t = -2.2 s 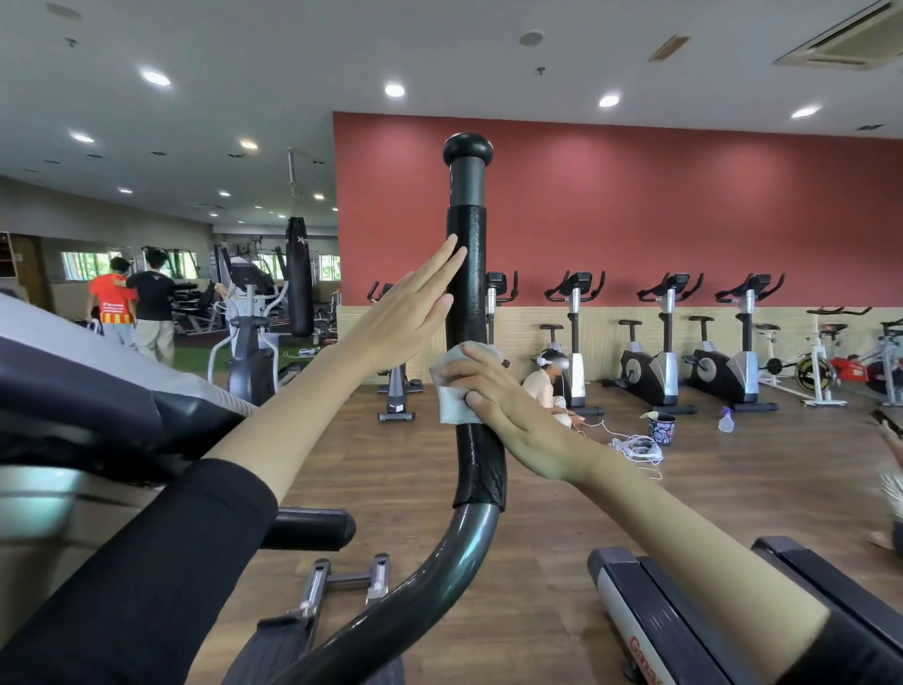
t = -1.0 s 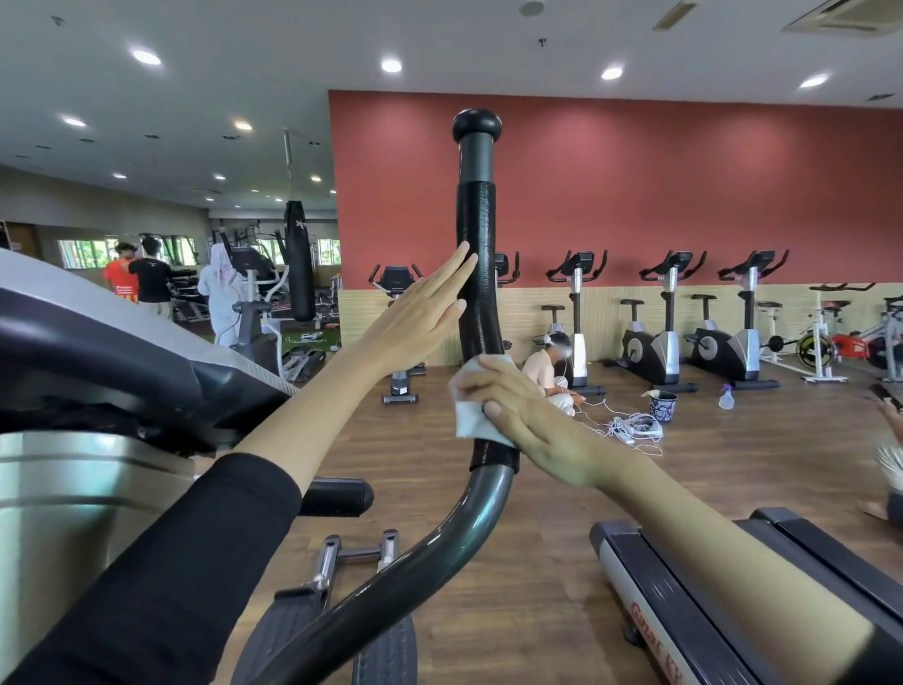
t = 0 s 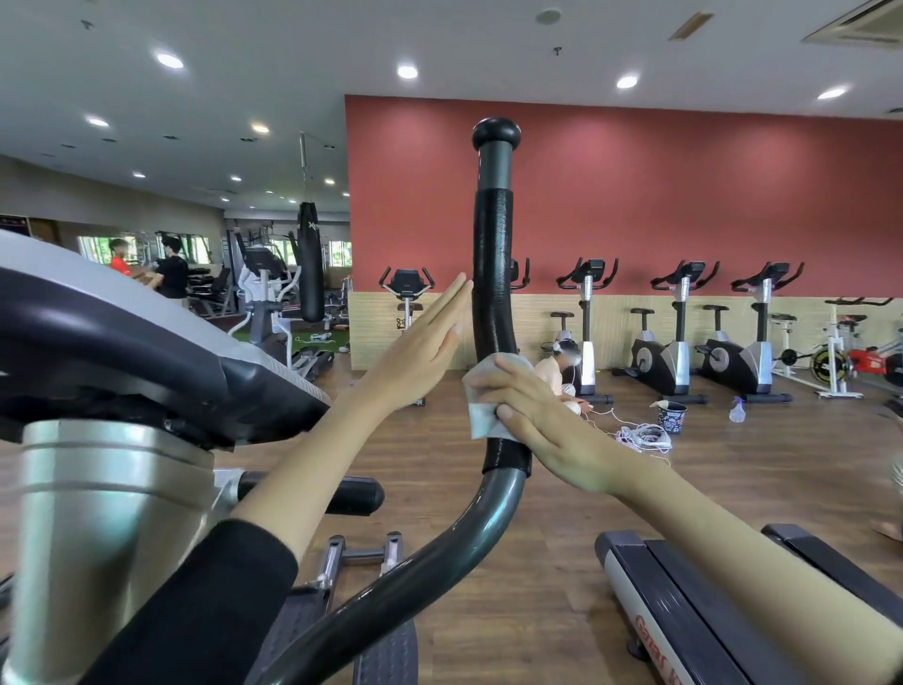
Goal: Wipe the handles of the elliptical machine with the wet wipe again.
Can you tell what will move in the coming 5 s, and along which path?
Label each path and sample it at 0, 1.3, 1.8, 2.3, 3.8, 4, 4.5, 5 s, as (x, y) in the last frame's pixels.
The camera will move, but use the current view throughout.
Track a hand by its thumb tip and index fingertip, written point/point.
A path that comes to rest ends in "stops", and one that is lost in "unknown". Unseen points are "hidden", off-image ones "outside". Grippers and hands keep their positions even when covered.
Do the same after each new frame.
white wet wipe: (491, 397) (480, 410) (471, 282) (473, 285) (488, 402) (488, 427) (486, 426) (499, 440)
right hand: (503, 403)/(471, 397) (493, 421)/(477, 407) (469, 306)/(469, 290) (471, 302)/(478, 296) (488, 411)/(482, 414) (488, 442)/(482, 445) (495, 437)/(472, 430) (510, 453)/(487, 416)

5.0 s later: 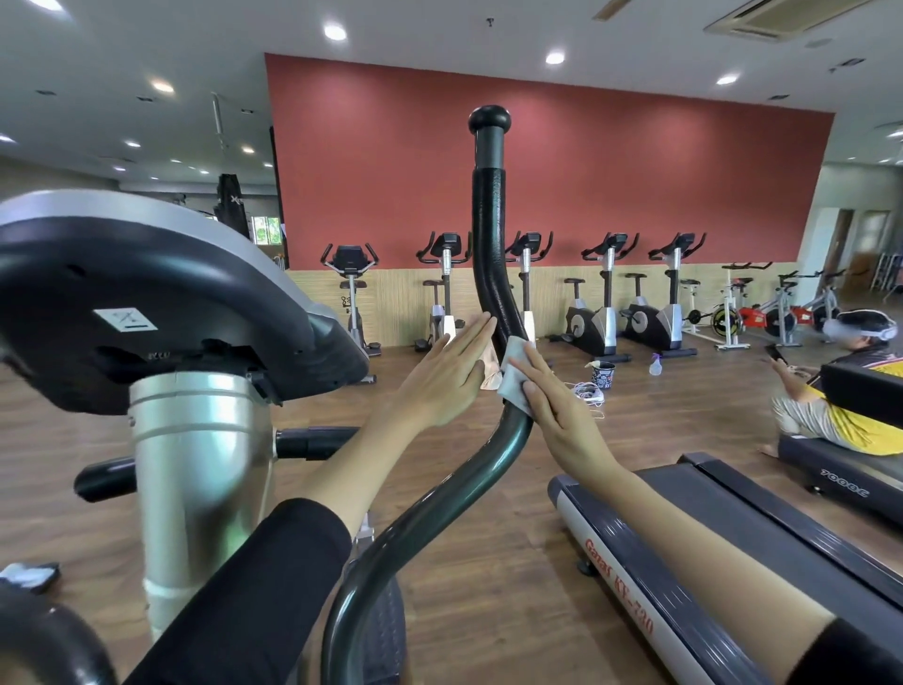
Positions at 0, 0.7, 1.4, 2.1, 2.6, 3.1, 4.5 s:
white wet wipe: (516, 374) (570, 476) (596, 526) (580, 389) (527, 375) (523, 373) (520, 332)
left hand: (477, 358)/(489, 314) (512, 440)/(512, 387) (553, 528)/(547, 462) (535, 386)/(530, 345) (491, 348)/(498, 323) (469, 324)/(495, 321) (508, 348)/(516, 320)
right hand: (525, 383)/(506, 357) (592, 479)/(588, 512) (622, 531)/(608, 552) (595, 397)/(587, 417) (542, 366)/(531, 337) (536, 368)/(528, 333) (527, 342)/(505, 315)

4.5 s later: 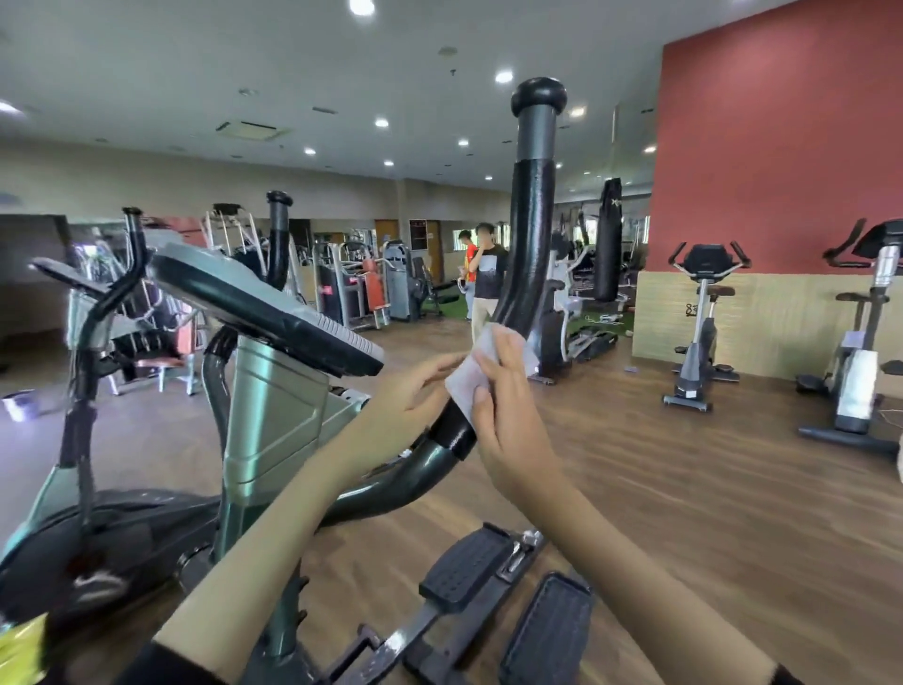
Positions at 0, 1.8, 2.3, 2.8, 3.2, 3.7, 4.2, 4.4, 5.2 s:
white wet wipe: (483, 370) hidden hidden (526, 207) (524, 244) (533, 237) (530, 208) (534, 224) (578, 204)

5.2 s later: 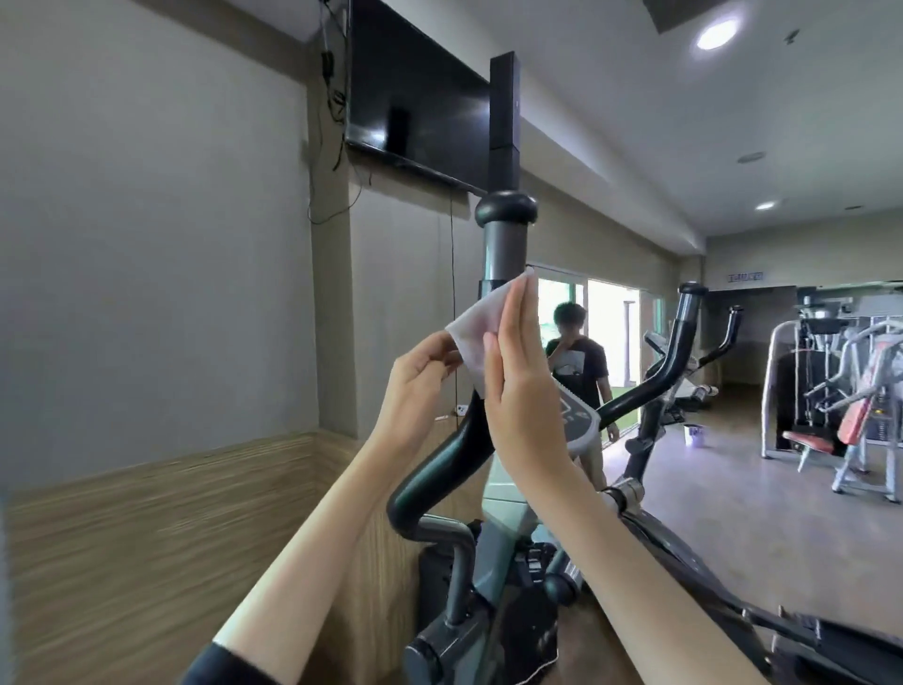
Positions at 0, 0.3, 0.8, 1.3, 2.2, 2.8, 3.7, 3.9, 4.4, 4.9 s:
white wet wipe: (485, 328) (486, 357) (489, 371) (508, 385) (494, 354) (475, 444) (449, 489) (447, 485) (406, 514) (418, 510)
left hand: (442, 365)/(481, 337) (445, 370)/(475, 329) (435, 379)/(473, 327) (464, 345)/(488, 329) (467, 339)/(485, 328) (479, 372)/(475, 337) (496, 458)/(465, 391) (499, 451)/(468, 385) (504, 449)/(474, 379) (489, 472)/(458, 403)
right hand: (490, 341)/(526, 279) (485, 373)/(529, 308) (490, 382)/(532, 323) (503, 398)/(543, 340) (500, 369)/(523, 321) (472, 450)/(505, 415) (431, 493)/(484, 464) (439, 486)/(481, 455) (405, 518)/(423, 485) (408, 512)/(452, 475)

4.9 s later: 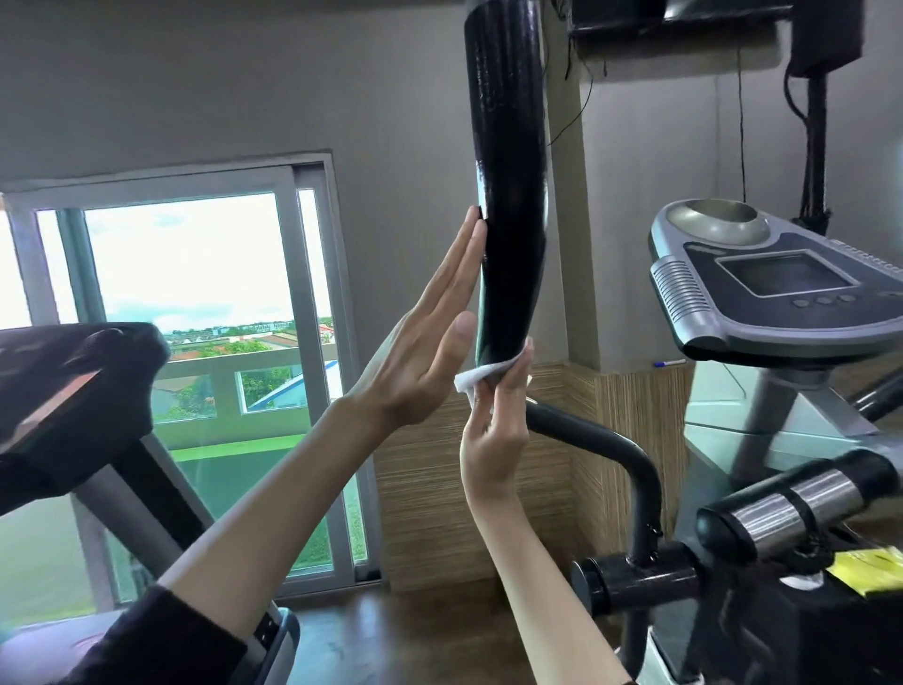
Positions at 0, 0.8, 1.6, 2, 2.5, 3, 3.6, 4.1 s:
white wet wipe: (485, 374) (508, 427) outside outside hidden hidden hidden hidden
left hand: (477, 295)/(474, 224) (491, 423)/(489, 357) (736, 671)/(739, 618) outside unknown
right hand: (479, 376)/(529, 340) (508, 430)/(523, 384) outside/(789, 648) outside unknown

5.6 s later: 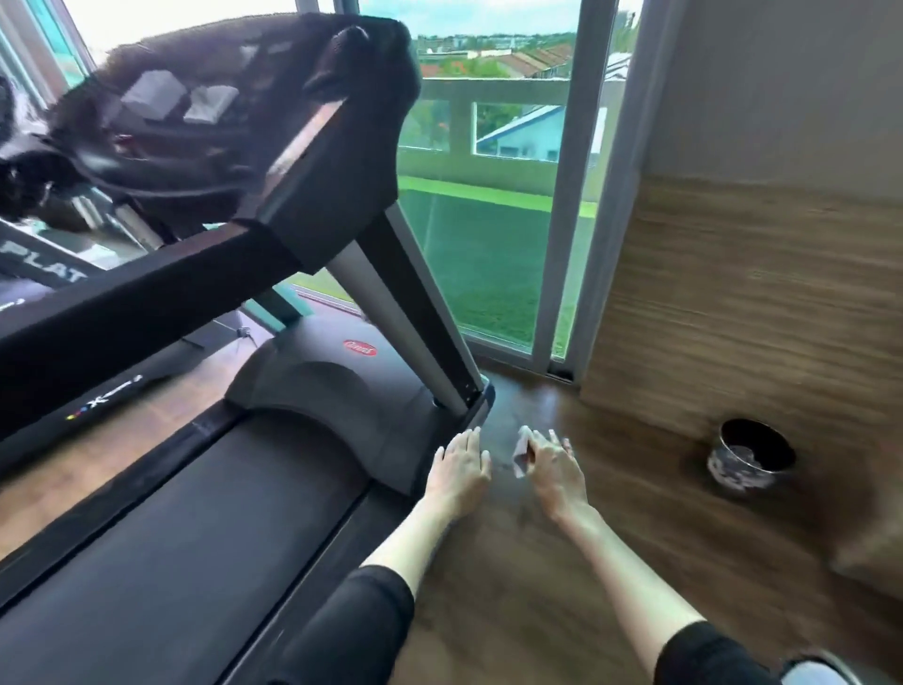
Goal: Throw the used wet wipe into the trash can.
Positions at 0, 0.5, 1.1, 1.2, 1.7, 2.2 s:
white wet wipe: (522, 451) (629, 404) (681, 351) (692, 343) (752, 317) (831, 297)
left hand: (485, 449)/(475, 423) (598, 394)/(591, 377) (651, 330)/(648, 320) (659, 323)/(656, 314) (713, 307)/(709, 300) (784, 295)/(774, 288)
right hand: (526, 450)/(523, 441) (633, 403)/(635, 389) (688, 349)/(690, 340) (699, 343)/(702, 333) (760, 315)/(761, 312) (838, 299)/(830, 306)

